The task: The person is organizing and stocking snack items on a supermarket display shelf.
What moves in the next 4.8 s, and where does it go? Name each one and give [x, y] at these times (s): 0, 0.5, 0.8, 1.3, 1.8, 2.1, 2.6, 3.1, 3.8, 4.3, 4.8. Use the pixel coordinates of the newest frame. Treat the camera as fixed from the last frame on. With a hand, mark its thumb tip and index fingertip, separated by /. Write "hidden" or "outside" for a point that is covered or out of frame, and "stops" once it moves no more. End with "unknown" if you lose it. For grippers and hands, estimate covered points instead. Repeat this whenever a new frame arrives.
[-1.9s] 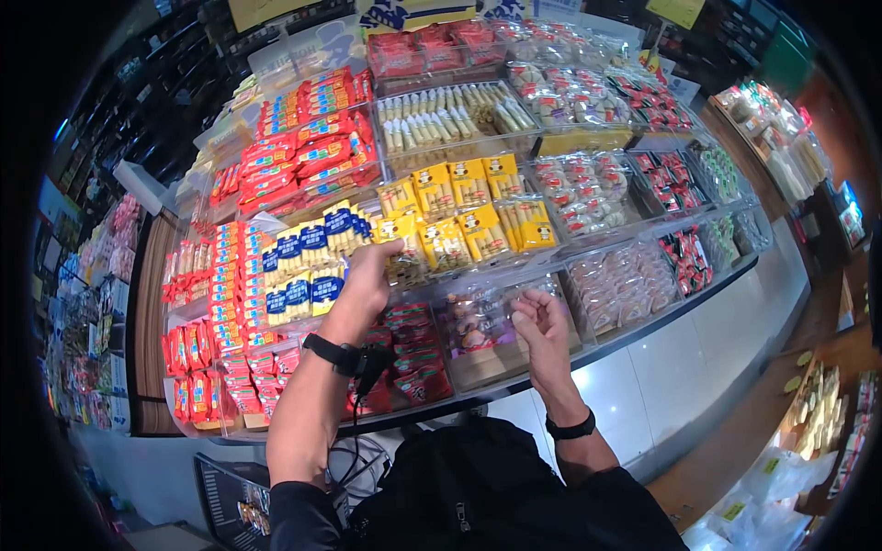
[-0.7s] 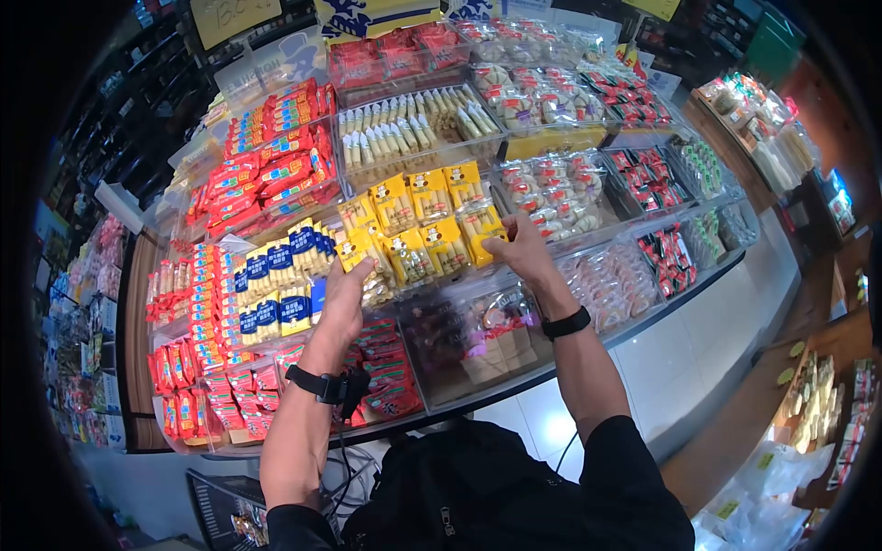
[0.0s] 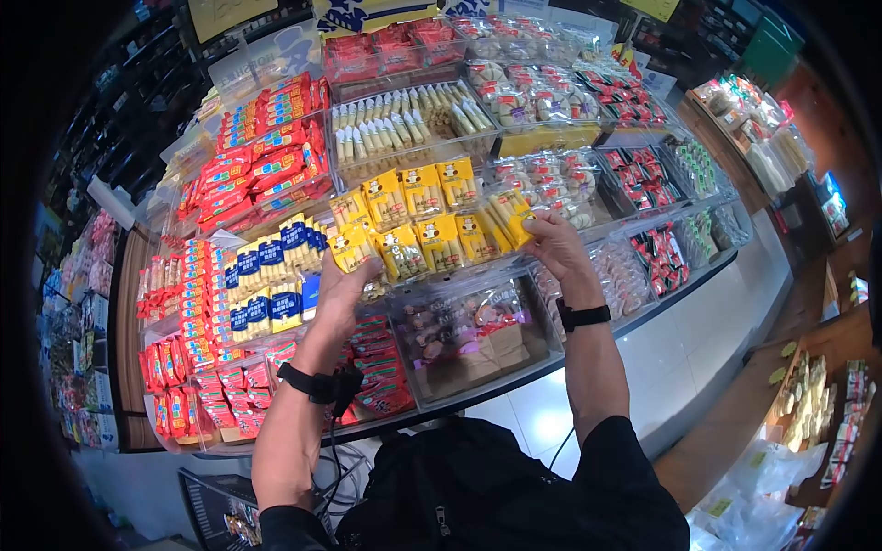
bunch of yellow snack packs: [507, 220] [524, 222] [523, 230] [461, 319] [437, 287] [472, 287] [520, 240] [485, 223] [478, 228] stops
yellow snack pack: [354, 251] [354, 251] [355, 251] [357, 257] [357, 257] [357, 257] [357, 257] [356, 256] [357, 255] [355, 252] [338, 260]
left hand: [377, 262]/[362, 240] [385, 265]/[350, 243] [363, 262]/[321, 240] [429, 300]/[437, 283] [406, 296]/[409, 272] [456, 318]/[438, 288] [372, 310]/[335, 273] [370, 272]/[333, 255] [382, 268]/[351, 246] [390, 267]/[344, 238] [365, 266]/[335, 247]
right hand: [527, 221]/[528, 215] [547, 224]/[549, 219] [545, 229]/[543, 222] [487, 320]/[475, 295] [501, 291]/[484, 290] [478, 293]/[459, 284] [527, 242]/[516, 235] [482, 225]/[484, 221] [482, 226]/[501, 244] [480, 223]/[492, 233] [481, 212]/[495, 208]

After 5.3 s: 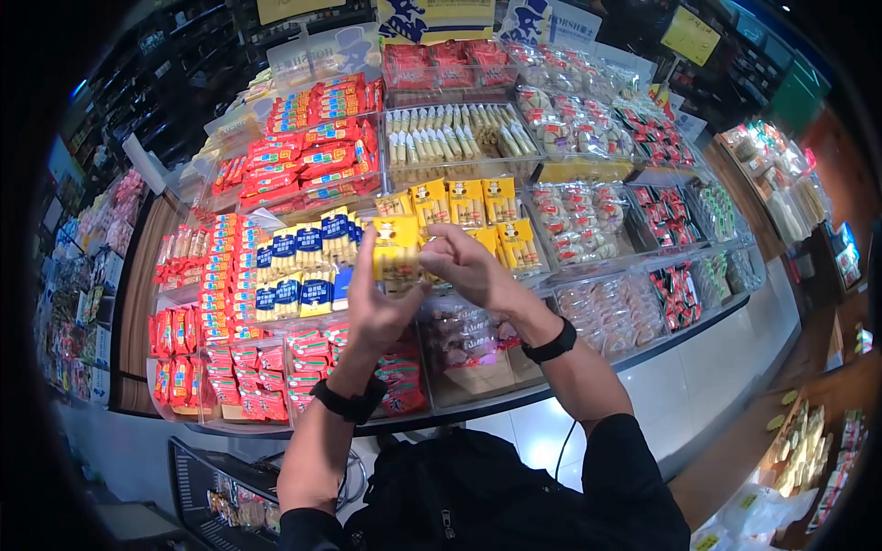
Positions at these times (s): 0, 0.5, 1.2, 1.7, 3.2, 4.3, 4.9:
yellow snack pack: [395, 248] [503, 177] hidden hidden [498, 199] stops
left hand: [428, 286]/[375, 226] [424, 297]/[393, 241] [412, 299]/[408, 267] [409, 292]/[399, 267] [408, 298]/[393, 270] [406, 293]/[390, 257] [411, 297]/[387, 256]
right hand: [421, 258]/[426, 235] [506, 188]/[505, 177] [474, 203]/[477, 201] [479, 204]/[490, 194] [427, 219]/[428, 192] [508, 286]/[512, 278] [413, 270]/[429, 246]

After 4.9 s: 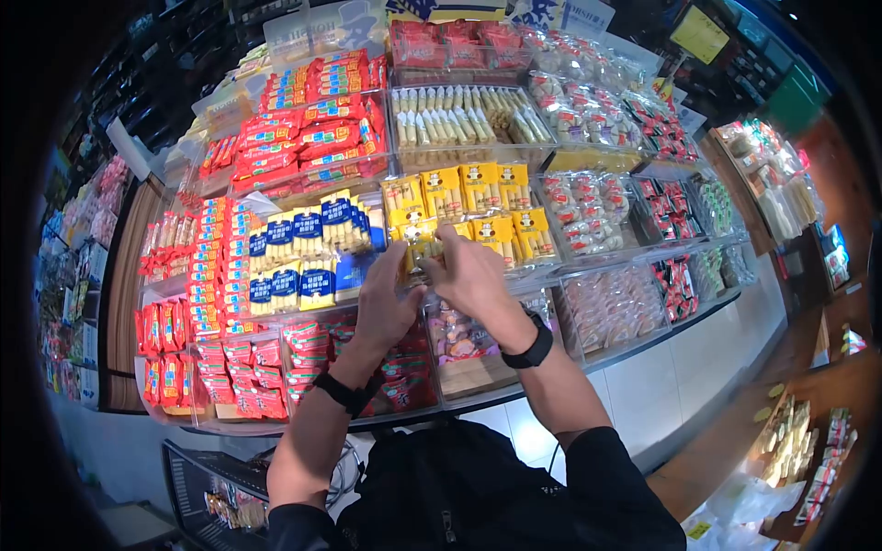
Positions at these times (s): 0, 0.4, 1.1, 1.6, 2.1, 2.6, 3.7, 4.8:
yellow snack pack: [419, 249] [427, 249] [532, 173] [513, 185] stops
bunch of clear snack packs with green labels: hidden hidden hidden hidden hidden [261, 519] [261, 519] [243, 533]
left hand: [425, 289]/[400, 245] [422, 292]/[406, 249] [410, 301]/[395, 262] [381, 311]/[368, 275] [356, 331]/[334, 296] [314, 422]/[281, 403] outside outside
right hand: [429, 261]/[446, 235] [431, 253]/[446, 229] [536, 180]/[541, 172] [517, 194]/[532, 198] [513, 192]/[506, 206] [575, 166]/[568, 156] [267, 541]/[259, 534] [250, 535]/[238, 537]

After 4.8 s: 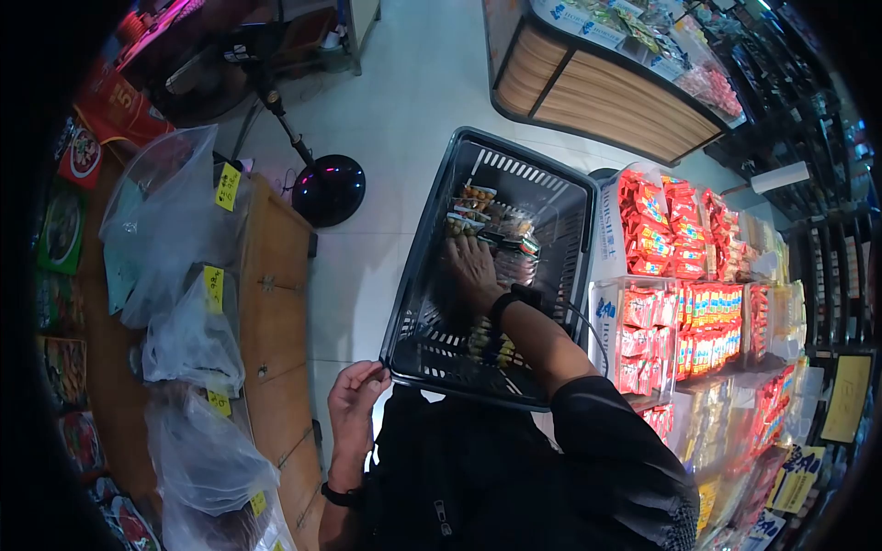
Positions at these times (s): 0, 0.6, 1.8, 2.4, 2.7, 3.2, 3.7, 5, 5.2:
bunch of clear snack packs with green labels: [459, 255] [459, 252] [561, 457] [601, 526] [598, 537] [579, 531] outside outside outside
left hand: [376, 383]/[371, 365] [370, 380]/[367, 360] [558, 442]/[562, 447] [605, 523]/[602, 511] [600, 542]/[600, 534] [574, 535]/[581, 521] outside outside outside
right hand: [457, 266]/[453, 243] [461, 268]/[467, 241] [548, 500]/[587, 459] outside/[611, 533] outside/[603, 538] [568, 549]/[582, 532] outside outside outside

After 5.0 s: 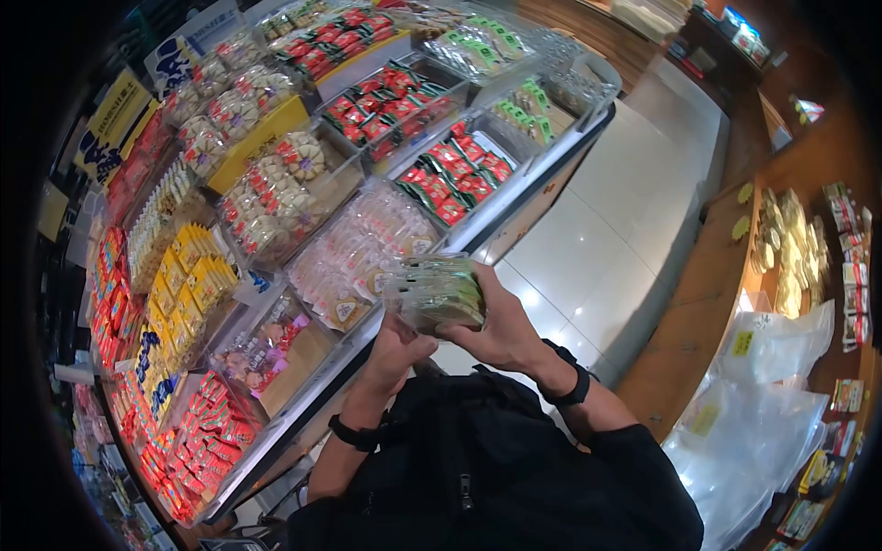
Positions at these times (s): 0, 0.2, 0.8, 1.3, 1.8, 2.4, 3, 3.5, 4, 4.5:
bunch of clear snack packs with green labels: [436, 293] [384, 307] [365, 289] [465, 220] [486, 221] [547, 121] [557, 96] [541, 106] hidden hidden
left hand: [435, 342]/[426, 287] [359, 296]/[393, 281] [343, 270]/[414, 270] [460, 205]/[493, 213] [491, 216]/[501, 228] [495, 139]/[534, 152] [411, 271]/[435, 265] [451, 357]/[456, 358] [474, 371]/[475, 370] [493, 448]/[497, 447]
right hand: [439, 333]/[456, 272] [394, 349]/[398, 268] [413, 254]/[374, 178] [502, 209]/[461, 169] [524, 213]/[480, 183] [564, 121]/[552, 103] [566, 99]/[555, 89] [559, 109]/[539, 87] [523, 109]/[508, 89] [491, 362]/[463, 361]

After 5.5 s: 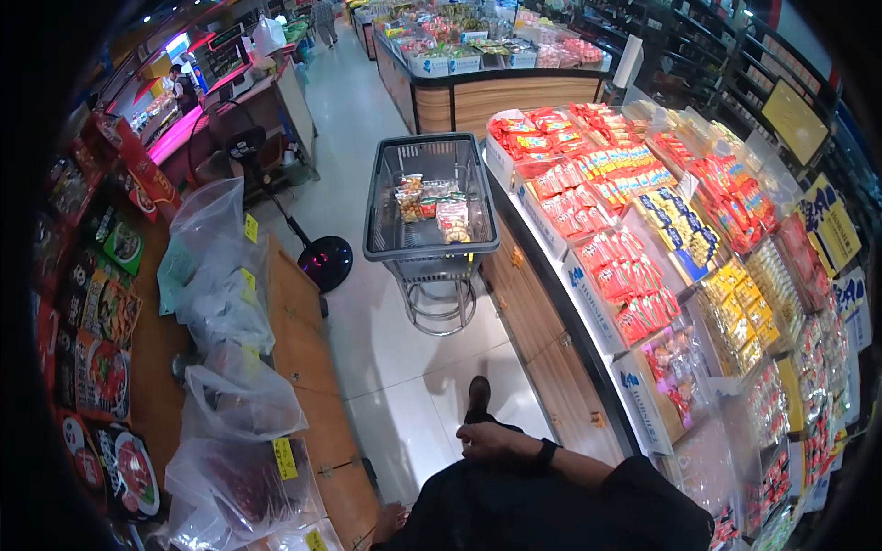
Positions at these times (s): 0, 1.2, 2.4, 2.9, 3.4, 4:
left hand: [399, 505]/[402, 509] [323, 327]/[326, 330] [435, 205]/[437, 215] [441, 237]/[445, 246] stops
right hand: [466, 453]/[461, 436] [454, 257]/[455, 247] [452, 250]/[460, 250] [450, 244]/[457, 245] [448, 250]/[449, 248] [441, 232]/[444, 233]

